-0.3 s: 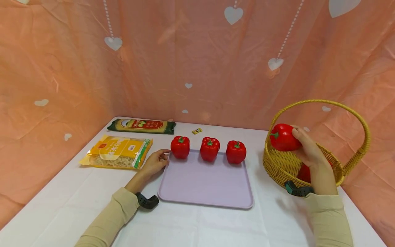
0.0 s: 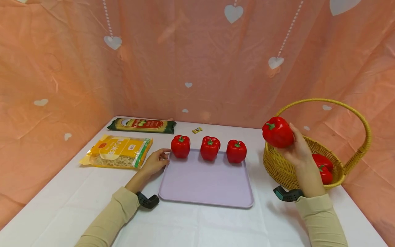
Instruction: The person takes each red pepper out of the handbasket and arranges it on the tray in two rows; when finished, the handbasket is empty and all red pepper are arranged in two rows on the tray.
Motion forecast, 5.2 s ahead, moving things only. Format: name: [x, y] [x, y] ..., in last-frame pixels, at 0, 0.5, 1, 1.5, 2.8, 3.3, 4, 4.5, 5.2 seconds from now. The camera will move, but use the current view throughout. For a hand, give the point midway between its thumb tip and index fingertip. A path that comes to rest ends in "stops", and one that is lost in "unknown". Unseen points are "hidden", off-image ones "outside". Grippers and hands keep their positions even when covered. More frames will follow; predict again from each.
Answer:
red bell pepper: [278, 132] [261, 129] [243, 128] [211, 140] [178, 161] [175, 163] stops
right hand: [284, 124] [266, 121] [246, 123] [212, 137] [179, 162] [176, 164] [176, 163] [180, 159] [235, 146]

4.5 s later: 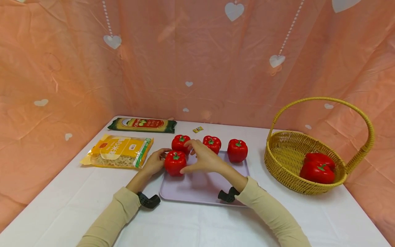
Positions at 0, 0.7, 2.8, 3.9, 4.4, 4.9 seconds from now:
red bell pepper: [319, 159] [319, 159] [319, 159] hidden [314, 138] [300, 132]
right hand: [181, 158] [236, 145] [311, 147] unknown

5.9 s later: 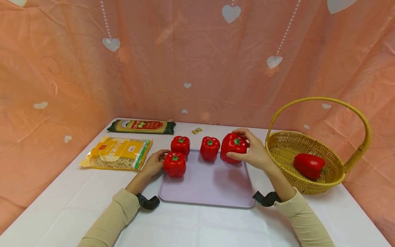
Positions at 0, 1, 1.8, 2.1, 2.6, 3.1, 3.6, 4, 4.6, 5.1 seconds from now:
red bell pepper: [234, 148] [213, 160] [211, 164] stops
right hand: [228, 144] [207, 157] [204, 161] [204, 162] [209, 163] [221, 154] [256, 139] [284, 141] [304, 138] [309, 142]

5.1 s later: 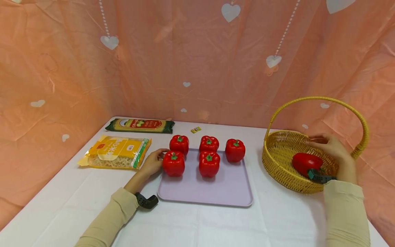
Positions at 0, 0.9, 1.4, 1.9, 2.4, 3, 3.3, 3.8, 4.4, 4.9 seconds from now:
red bell pepper: [307, 164] [306, 164] [307, 155] [305, 134] [277, 135] [257, 146] [246, 155] [239, 161] [236, 165] [236, 165]
right hand: [307, 141] [302, 159] [305, 148] [303, 130] [275, 131] [250, 142] [240, 152] [232, 161] [229, 165] [229, 165]

